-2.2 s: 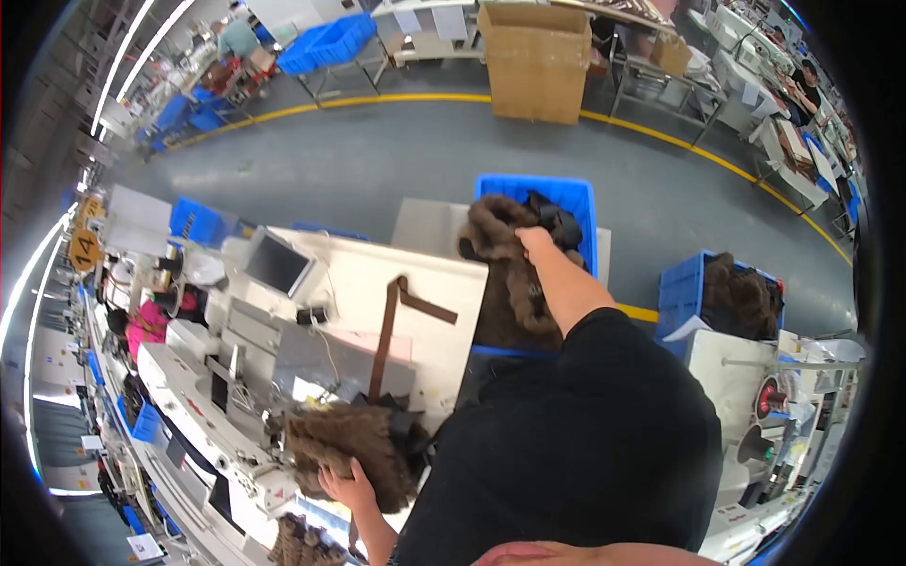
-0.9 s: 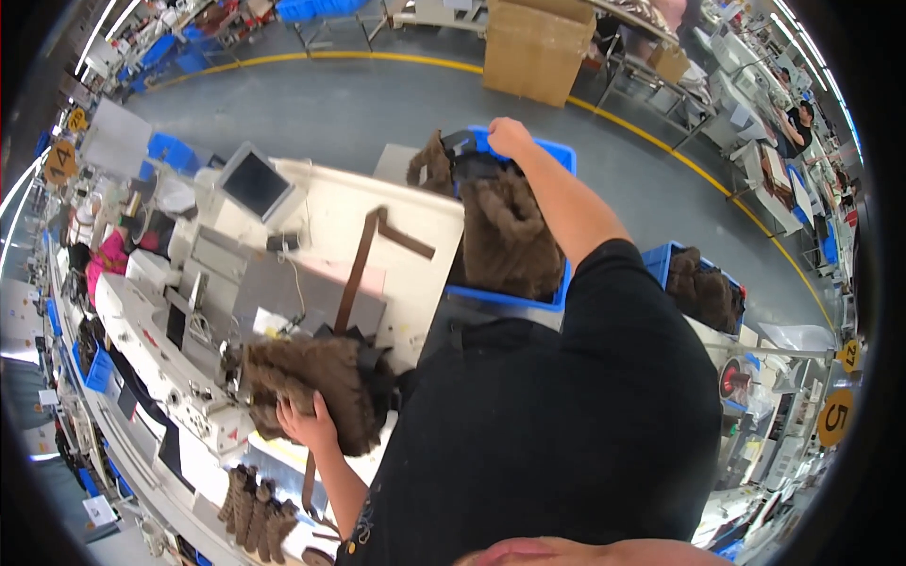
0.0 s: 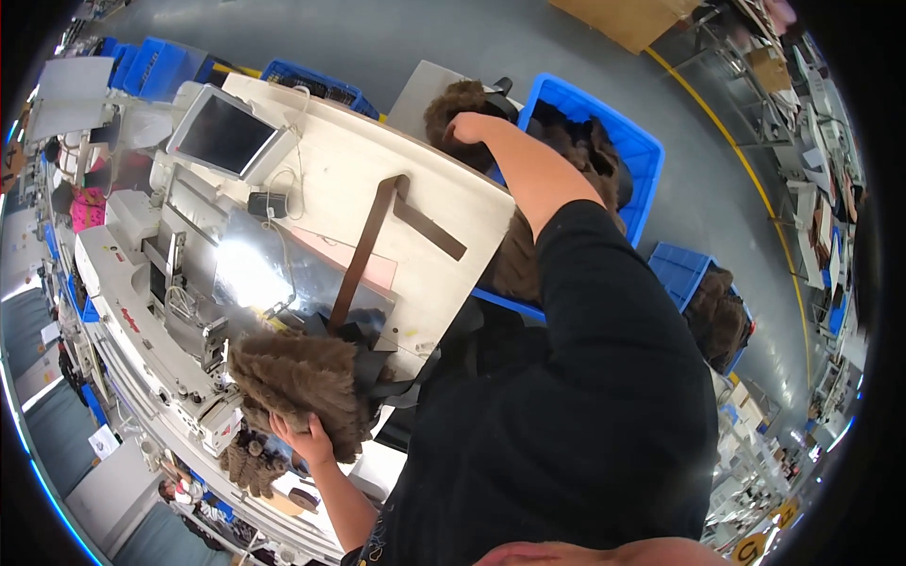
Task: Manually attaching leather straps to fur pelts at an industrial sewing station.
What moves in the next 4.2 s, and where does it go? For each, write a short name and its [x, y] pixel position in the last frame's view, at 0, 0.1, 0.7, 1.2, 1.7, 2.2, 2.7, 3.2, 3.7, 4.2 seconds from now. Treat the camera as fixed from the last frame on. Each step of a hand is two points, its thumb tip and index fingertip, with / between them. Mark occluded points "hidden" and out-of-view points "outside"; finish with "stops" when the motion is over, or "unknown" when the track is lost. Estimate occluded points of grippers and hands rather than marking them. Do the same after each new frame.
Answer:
brown fur bag panel with loop handle: [457, 116] [466, 114] [450, 69] [647, 262] [556, 247] [547, 228] [560, 250] [568, 278] [400, 360] [285, 400]
stack of brown fur panels: [300, 389] [302, 382] [303, 387] [301, 375] [302, 373] [302, 376] [298, 382] [309, 377] [303, 379] [291, 437]
left hand: [310, 413]/[279, 405] [310, 410]/[279, 399] [313, 406]/[281, 397] [304, 390]/[276, 382] [306, 387]/[275, 378] [302, 392]/[272, 384] [306, 396]/[275, 387] [323, 388]/[292, 380] [325, 385]/[292, 375] [307, 412]/[267, 400]
right hand: [456, 139]/[442, 141] [468, 153]/[454, 159] [461, 24]/[455, 15] [698, 155]/[632, 14] [586, 262]/[569, 265] [568, 187]/[565, 159] [572, 196]/[554, 178] [607, 254]/[602, 223] [504, 341]/[492, 281] [310, 387]/[310, 373]

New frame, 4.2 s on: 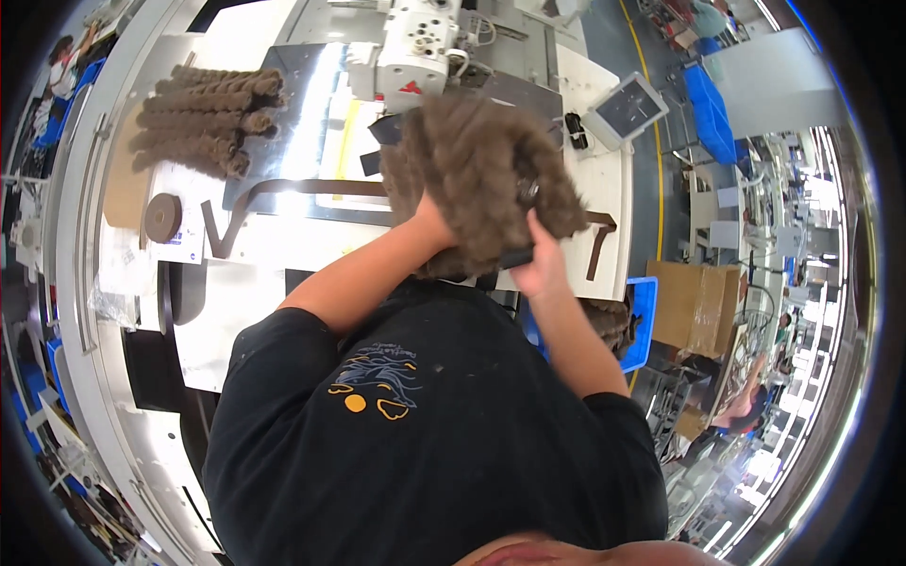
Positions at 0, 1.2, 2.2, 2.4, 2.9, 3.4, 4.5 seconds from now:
brown fur bag panel with loop handle: [488, 177] [479, 175] [468, 182] [455, 189] [448, 178] [469, 185] [442, 164]
left hand: [506, 208]/[509, 161] [416, 162]/[410, 162] [430, 198]/[419, 186] [429, 205]/[424, 198] [402, 211]/[384, 201] [452, 197]/[451, 140] [422, 175]/[411, 122]
right hand: [535, 208]/[516, 198] [531, 145]/[505, 157] [488, 122]/[494, 108] [462, 142]/[481, 116] [455, 197]/[452, 154] [459, 199]/[462, 151] [587, 322]/[587, 323]

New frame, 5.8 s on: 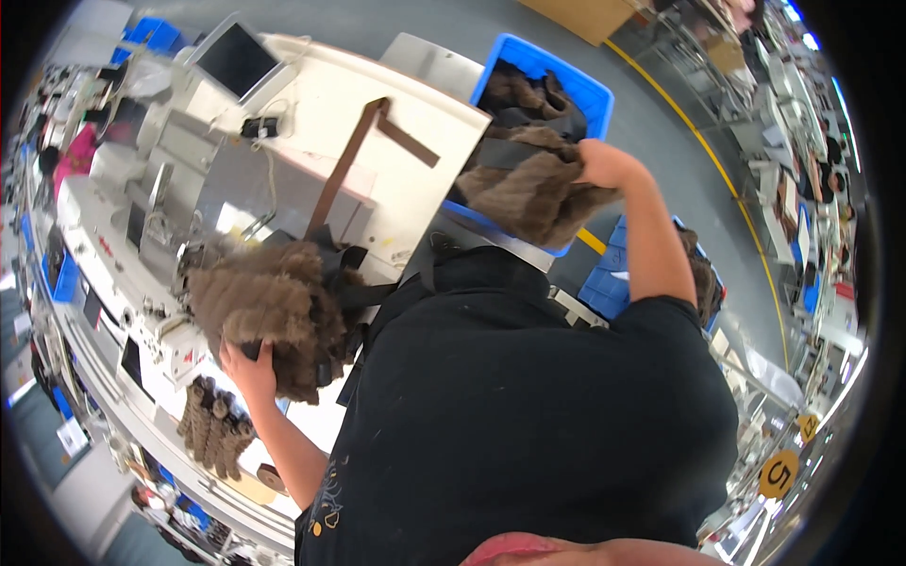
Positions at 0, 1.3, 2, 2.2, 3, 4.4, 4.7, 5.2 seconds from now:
brown fur bag panel with black lining: [531, 184] [257, 377] [247, 395] [237, 429] [230, 429] [234, 378] [261, 339] [258, 336]
left hand: [265, 343]/[226, 331] [276, 317]/[232, 305] [250, 356]/[233, 335] [242, 387]/[244, 354] [264, 390]/[262, 361] [293, 334]/[241, 338] [286, 340]/[244, 339] [259, 365]/[224, 348]
right hand: [573, 183]/[577, 167] [184, 185]/[180, 187] [221, 305]/[216, 306] [228, 307]/[221, 305] [239, 295]/[242, 281] [287, 333]/[251, 308] [307, 256]/[313, 247] [314, 329]/[298, 305]

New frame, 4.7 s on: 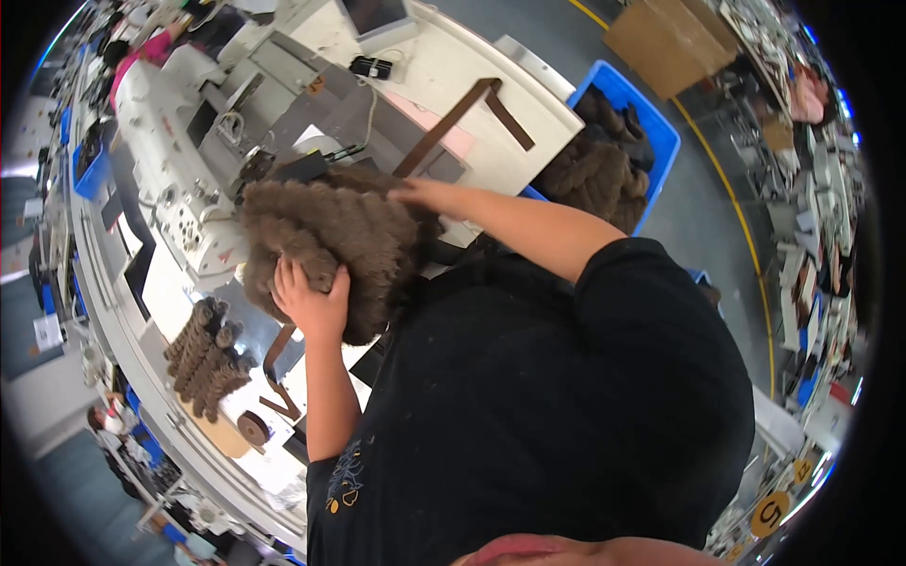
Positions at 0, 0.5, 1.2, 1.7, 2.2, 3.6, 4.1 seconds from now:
brown fur bag panel with black lining: [333, 248] [308, 259] [307, 267] [315, 275] [299, 288] [332, 248] [297, 275]
left hand: [341, 271]/[293, 257] [301, 289]/[267, 261] [290, 304]/[257, 276] [260, 307]/[238, 285] [253, 271]/[239, 262] [343, 283]/[336, 279] [319, 296]/[272, 277]
right hand: [390, 193]/[388, 193] [366, 273]/[356, 245] [370, 263]/[363, 250] [387, 280]/[366, 265] [343, 278]/[352, 244] [353, 249]/[311, 221] [355, 267]/[317, 232]

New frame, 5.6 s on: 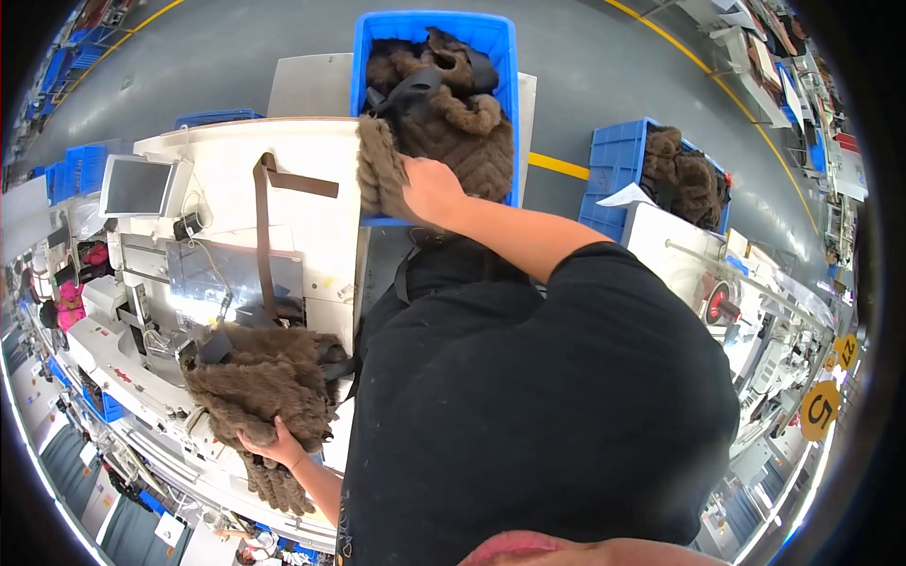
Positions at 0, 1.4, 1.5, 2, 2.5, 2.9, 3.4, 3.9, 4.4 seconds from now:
brown fur bag panel with black lining: [262, 385] [263, 411] hidden hidden hidden hidden hidden hidden hidden
brown ribbed fur bag panel: [385, 170] [219, 515] [242, 478] [252, 454] [255, 476] [251, 452] [245, 445] [253, 413] [254, 395]
left hand: [272, 416]/[237, 431] [290, 391]/[258, 402] [279, 400]/[251, 401] [276, 408]/[240, 402] [265, 416]/[233, 407] [271, 439]/[267, 417] [283, 459]/[235, 455] [263, 436]/[236, 432] [258, 434]/[232, 425]
right hand: [408, 183]/[397, 157] [255, 467]/[249, 461] [273, 452]/[270, 448] [210, 307]/[214, 288] [268, 446]/[238, 442] [261, 430]/[236, 416] [258, 443]/[245, 426] [324, 249]/[323, 244] [475, 153]/[483, 160]

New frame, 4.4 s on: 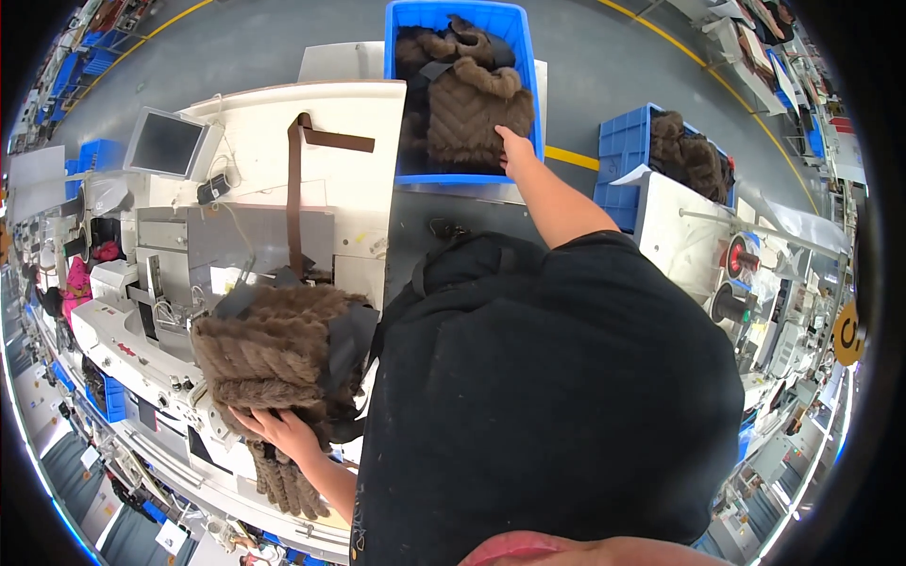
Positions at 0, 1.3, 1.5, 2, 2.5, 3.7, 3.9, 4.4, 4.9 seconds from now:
brown ribbed fur bag panel: [272, 357] [268, 367] [261, 371] [266, 383] [267, 409] hidden hidden hidden hidden
brown fur bag panel with loop handle: [477, 116] [448, 6] [403, 10] [249, 323] [231, 437] [266, 405] [266, 422] [268, 427] [260, 427]
left hand: [272, 405]/[243, 395] [281, 403]/[256, 392] [284, 390]/[261, 385] [284, 381]/[258, 376] [286, 373]/[255, 368] [277, 401]/[245, 383] [286, 420]/[256, 393] [267, 424]/[254, 384] [261, 440]/[260, 403]
right hand: [497, 126]/[504, 136] outside outside [152, 417]/[134, 387] [169, 425]/[172, 422] [318, 396]/[311, 384] [340, 427]/[344, 413] [282, 410]/[250, 388] [277, 400]/[252, 382]

